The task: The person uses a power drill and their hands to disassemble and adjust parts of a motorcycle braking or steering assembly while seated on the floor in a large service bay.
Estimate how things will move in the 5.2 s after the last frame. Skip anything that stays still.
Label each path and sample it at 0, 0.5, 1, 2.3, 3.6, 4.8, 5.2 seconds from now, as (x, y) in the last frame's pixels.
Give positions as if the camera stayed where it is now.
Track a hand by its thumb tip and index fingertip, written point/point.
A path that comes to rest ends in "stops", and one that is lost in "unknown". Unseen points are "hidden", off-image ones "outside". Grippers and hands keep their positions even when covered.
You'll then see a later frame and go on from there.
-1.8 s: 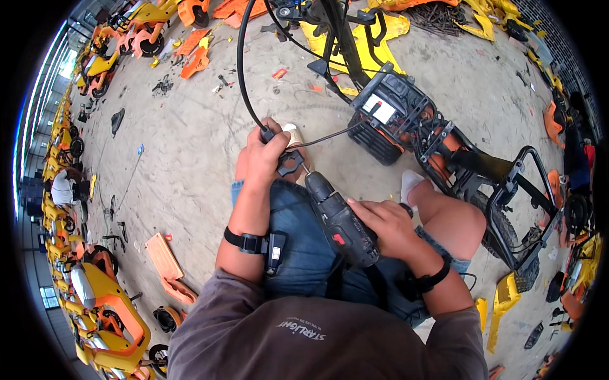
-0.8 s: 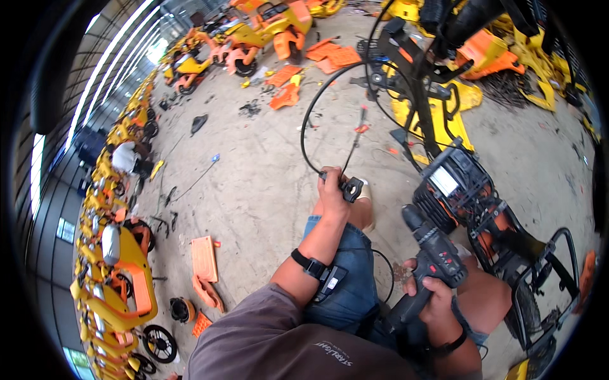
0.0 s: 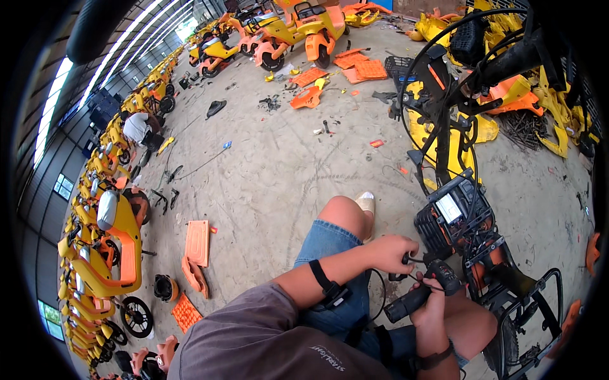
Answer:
black cordless power drill: (433, 283) (432, 279) (433, 278) (430, 267) (420, 272) (437, 272) (431, 269)
black brake lever with cable: (402, 264) (408, 236) (383, 215) (370, 213) (403, 249) (415, 256) (408, 241)
left hand: (411, 268)/(409, 256) (417, 222)/(409, 226) (375, 183)/(379, 188) (364, 179)/(367, 190) (405, 230)/(411, 225) (425, 271)/(429, 251) (421, 249)/(412, 243)
right hand: (425, 279)/(429, 273) (425, 275)/(428, 271) (425, 275)/(426, 272) (414, 282)/(417, 262) (425, 260)/(419, 265) (428, 271)/(427, 264) (431, 268)/(426, 261)

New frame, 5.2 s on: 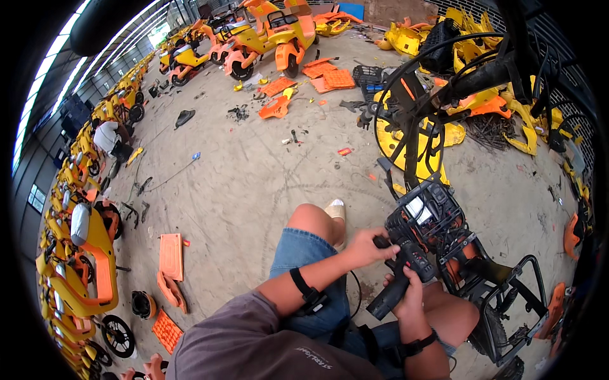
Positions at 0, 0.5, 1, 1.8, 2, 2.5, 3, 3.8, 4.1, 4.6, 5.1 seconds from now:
black brake lever with cable: (383, 244) (318, 201) (308, 197) (283, 184) (284, 187) (283, 191) (286, 194) (283, 194) (282, 194) (288, 193) (299, 186)
left hand: (396, 250)/(387, 246) (300, 177)/(317, 189) (293, 172)/(312, 184) (274, 165)/(294, 178) (271, 168)/(292, 181) (269, 171)/(291, 183) (270, 172)/(292, 184) (268, 176)/(290, 186) (268, 180)/(290, 189) (274, 173)/(295, 183) (295, 161)/(303, 178)

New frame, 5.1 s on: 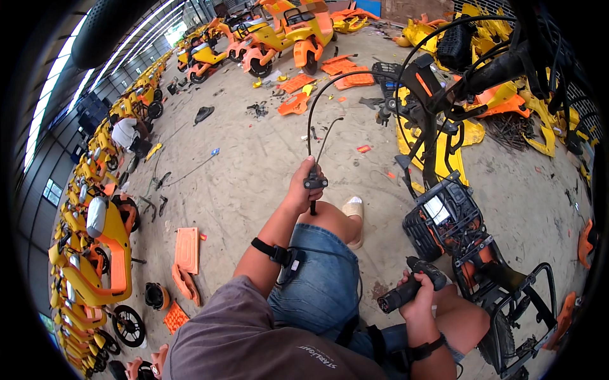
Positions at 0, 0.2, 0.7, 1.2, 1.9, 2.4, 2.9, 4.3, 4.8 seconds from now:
black cordless power drill: (419, 280) (417, 281) (415, 280) (414, 281) (412, 280) (422, 278) (414, 271) (387, 284) (392, 281)
black brake lever with cable: (314, 181) (317, 186) (318, 196) (323, 208) (299, 192) (322, 198) (345, 211) (357, 217) (362, 218)
left hand: (310, 157)/(318, 174) (314, 161)/(317, 178) (322, 173)/(323, 185) (334, 196)/(324, 204) (290, 167)/(305, 183) (311, 176)/(328, 191) (336, 183)/(345, 197) (357, 193)/(354, 207) (367, 198)/(360, 206)
right hand: (416, 275)/(415, 271) (414, 275)/(416, 271) (412, 275)/(414, 271) (412, 274)/(412, 271) (409, 276)/(411, 273) (420, 273)/(416, 269) (408, 291)/(398, 272) (392, 297)/(397, 268) (395, 297)/(399, 272)

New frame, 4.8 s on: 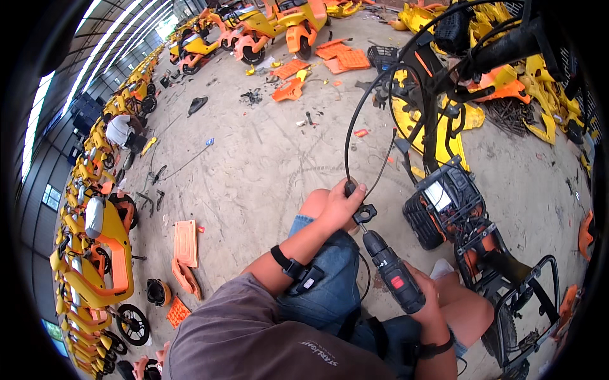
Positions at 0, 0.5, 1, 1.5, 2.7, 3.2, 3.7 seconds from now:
black cordless power drill: (394, 273) (404, 269) (394, 264) (384, 270) (382, 277) (393, 269) (404, 263)
right hand: (397, 289)/(401, 263) (393, 287)/(390, 267) (387, 288)/(392, 273) (386, 286)/(394, 263) (391, 289)/(398, 263) (389, 289)/(397, 268) (391, 285)/(397, 270)

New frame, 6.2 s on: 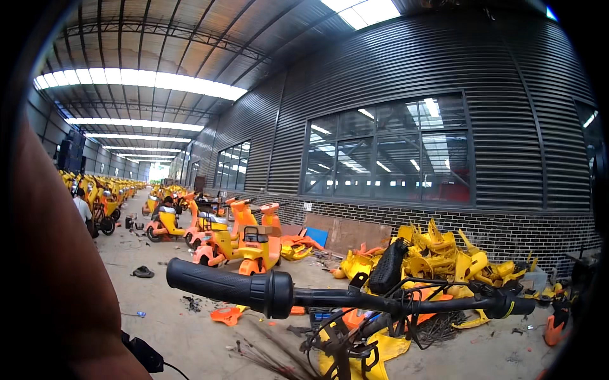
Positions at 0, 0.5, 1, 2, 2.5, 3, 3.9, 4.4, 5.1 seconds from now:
left hand: outside (237, 115)/(235, 99) (176, 228)/(151, 170) outside outside outside outside stops

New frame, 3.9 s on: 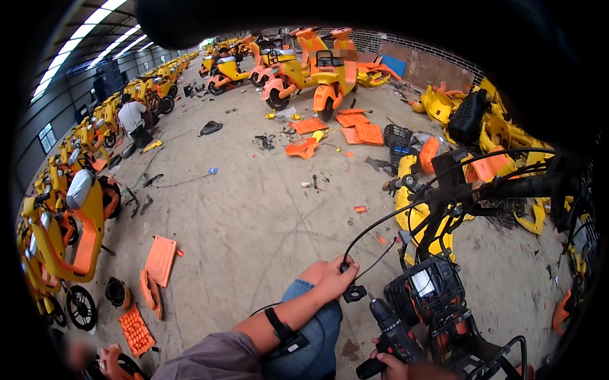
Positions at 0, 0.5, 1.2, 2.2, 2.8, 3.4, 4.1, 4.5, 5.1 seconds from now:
black cordless power drill: (395, 334) (398, 337) (398, 337) (391, 338) (378, 346) (371, 346) (370, 351) (368, 350) (352, 356)
left hand: (358, 264)/(353, 270) (358, 266)/(351, 272) (358, 266)/(352, 273) (358, 261)/(353, 269) (345, 255)/(343, 266) (345, 257)/(343, 269) (351, 264)/(348, 275) (354, 264)/(350, 276) (358, 269)/(351, 279)
right hand: (381, 355)/(384, 338) (382, 358)/(388, 338) (382, 358)/(389, 338) (375, 358)/(381, 341) (367, 365)/(371, 356) (362, 363)/(372, 346) (354, 371)/(358, 353) (355, 369)/(355, 356) (351, 374)/(366, 343)

